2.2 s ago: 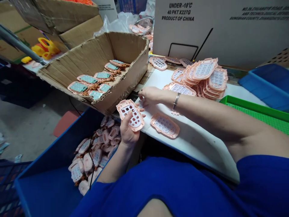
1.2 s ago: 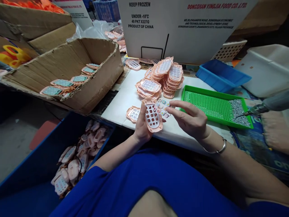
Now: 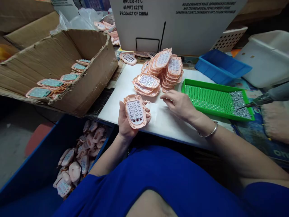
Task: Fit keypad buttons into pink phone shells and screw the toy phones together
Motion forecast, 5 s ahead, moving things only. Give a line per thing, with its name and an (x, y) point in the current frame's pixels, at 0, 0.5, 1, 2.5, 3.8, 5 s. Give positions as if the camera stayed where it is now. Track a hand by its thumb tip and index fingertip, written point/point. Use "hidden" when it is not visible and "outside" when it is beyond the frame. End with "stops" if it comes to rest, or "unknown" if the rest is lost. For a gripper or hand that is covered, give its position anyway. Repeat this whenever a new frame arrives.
pink front phone shell with keypad holes: (135, 112) (132, 109) (144, 108) (138, 111) (118, 107) (140, 108)
keypad button sheet: (135, 110) (132, 108) (144, 107) (137, 110) (118, 108) (140, 107)
pink back phone shell with brown antlers: (65, 87) (65, 87) (65, 87) (65, 87) (65, 87) (128, 66)
left hand: (118, 99)/(143, 101) (116, 97)/(140, 101) (128, 97)/(148, 92) (126, 102)/(142, 100) (117, 104)/(120, 99) (121, 98)/(141, 93)
right hand: (163, 98)/(159, 99) (150, 102)/(150, 105) (148, 119)/(145, 119) (149, 124)/(143, 122) (72, 81)/(84, 81) (133, 81)/(130, 73)

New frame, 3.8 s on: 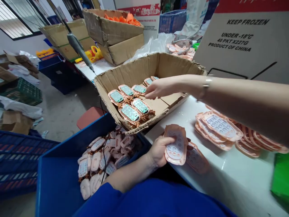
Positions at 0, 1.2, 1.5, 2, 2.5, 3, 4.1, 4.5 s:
pink front phone shell with keypad holes: (175, 144) (212, 168) (223, 183) (227, 183) (231, 187) (240, 201) outside outside
keypad button sheet: (175, 145) (211, 166) (216, 170) (224, 177) (232, 184) hidden hidden hidden
pink back phone shell with brown antlers: (140, 106) outside outside (269, 206) (272, 208) (267, 210) outside outside
left hand: (176, 140)/(180, 134) (186, 138)/(223, 151) (208, 151)/(246, 162) (210, 154)/(251, 163) (212, 158)/(251, 165) (219, 164)/(260, 176) outside/(245, 184) outside/(261, 196)
right hand: (143, 99)/(151, 101) (242, 149)/(247, 142) (267, 204)/(255, 194) (257, 211)/(257, 178) (256, 208)/(260, 173) (242, 209)/(265, 183) (283, 216)/(270, 200) outside/(277, 215)

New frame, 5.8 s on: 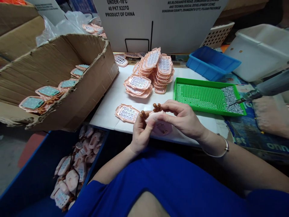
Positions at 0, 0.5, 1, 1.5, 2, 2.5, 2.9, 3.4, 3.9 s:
pink front phone shell with keypad holes: (158, 121) (156, 118) (155, 119) (155, 115) (157, 121) (155, 121) (145, 121) (147, 119) (152, 114)
pink back phone shell with brown antlers: (159, 123) (157, 120) (156, 120) (156, 116) (158, 122) (156, 122) (147, 117) (148, 115) (152, 112)
left hand: (153, 119)/(153, 113) (153, 122)/(150, 111) (150, 117)/(148, 109) (151, 118)/(150, 107) (153, 119)/(153, 112) (154, 123)/(155, 113) (137, 115)/(137, 106) (142, 116)/(138, 106) (155, 117)/(149, 101)
right hand: (156, 115)/(154, 112) (157, 116)/(154, 111) (154, 113)/(152, 109) (159, 108)/(155, 103) (156, 114)/(155, 110) (155, 117)/(154, 116) (150, 120)/(149, 110) (152, 115)/(150, 111) (158, 111)/(157, 108)

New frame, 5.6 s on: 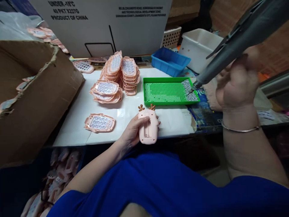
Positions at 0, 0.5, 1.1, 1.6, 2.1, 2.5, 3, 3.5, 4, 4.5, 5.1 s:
pink back phone shell with brown antlers: (148, 126) (162, 122) (153, 118) (153, 117) (152, 118) (152, 118) (152, 119) (152, 119) (144, 118) stops
gray electric screwdriver: hidden (216, 39) (191, 35) (192, 37) (194, 35) (198, 49) (181, 56) (189, 38) (194, 27) (192, 38) (197, 35)
left hand: (152, 118)/(153, 114) (169, 114)/(164, 111) (157, 108)/(153, 107) (157, 107)/(153, 107) (157, 107)/(153, 106) (156, 110)/(152, 107) (155, 111)/(151, 106) (156, 110)/(151, 107) (148, 113)/(148, 106) (148, 111)/(146, 106) (145, 112)/(142, 106)

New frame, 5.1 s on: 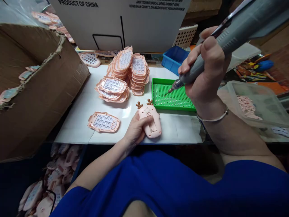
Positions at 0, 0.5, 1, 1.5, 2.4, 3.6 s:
pink back phone shell with brown antlers: (150, 121) (149, 122) (150, 123) (155, 150) (142, 113) (141, 113)
gray electric screwdriver: (233, 37) (213, 51) (205, 53) (209, 24) (215, 31) hidden
left hand: (154, 117)/(150, 109) (153, 117)/(149, 109) (153, 117)/(148, 109) (157, 161)/(166, 151) (146, 110)/(148, 108) (143, 108)/(147, 103)
right hand: (202, 40)/(204, 39) (163, 76)/(171, 66) (154, 89)/(158, 84) (179, 46)/(183, 43) (185, 44)/(190, 46) unknown

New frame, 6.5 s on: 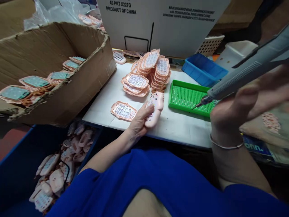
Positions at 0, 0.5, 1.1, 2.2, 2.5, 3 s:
pink front phone shell with keypad holes: (153, 110) (146, 111) (123, 120) (137, 125) (139, 127) (140, 126)
keypad button sheet: hidden (146, 112) (123, 120) (137, 127) (140, 128) (140, 128)
pink back phone shell with brown antlers: (156, 110) (146, 109) (122, 116) (136, 121) (139, 123) (139, 123)
gray electric screwdriver: (251, 68) hidden hidden hidden hidden (221, 96)
left hand: (155, 101)/(155, 101) (147, 111)/(142, 104) (123, 115)/(117, 104) (142, 123)/(136, 111) (144, 124)/(140, 115) (145, 121)/(140, 114)
right hand: (243, 88)/(287, 56) (151, 116)/(152, 101) (148, 118)/(147, 109) (143, 118)/(139, 107) (144, 118)/(145, 111) (145, 117)/(145, 108)

